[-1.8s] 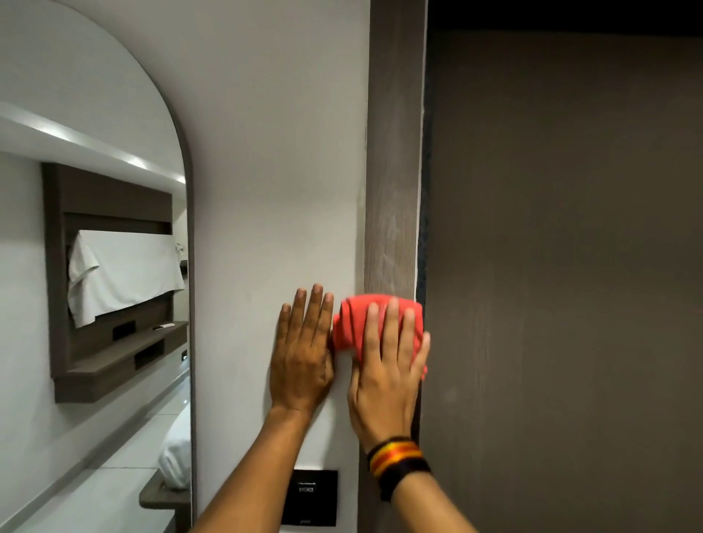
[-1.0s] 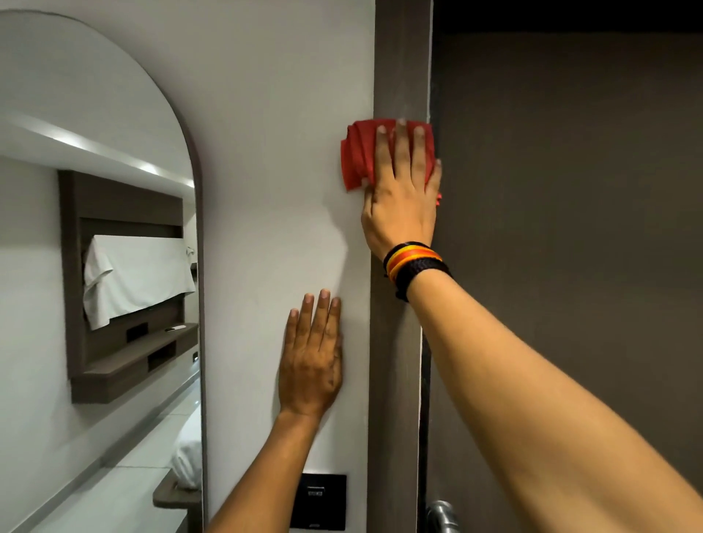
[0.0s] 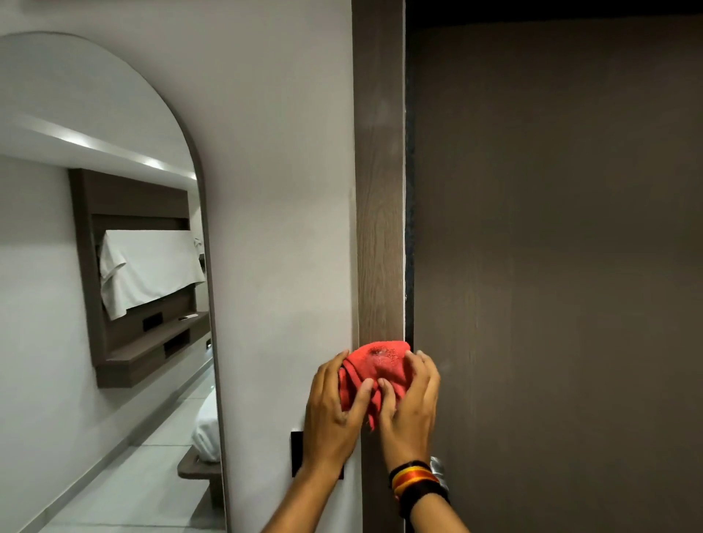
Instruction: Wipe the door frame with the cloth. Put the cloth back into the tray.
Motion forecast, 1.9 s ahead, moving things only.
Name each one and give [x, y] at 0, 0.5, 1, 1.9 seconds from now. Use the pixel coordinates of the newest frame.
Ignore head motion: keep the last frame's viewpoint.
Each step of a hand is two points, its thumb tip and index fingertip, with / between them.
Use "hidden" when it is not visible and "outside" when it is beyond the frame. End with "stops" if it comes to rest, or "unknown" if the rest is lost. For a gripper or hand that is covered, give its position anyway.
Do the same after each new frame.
red cloth: [376, 376] [494, 407] outside outside
left hand: [365, 377]/[349, 355] [465, 398]/[468, 389] outside outside
right hand: [385, 380]/[405, 350] [498, 413]/[509, 400] outside unknown

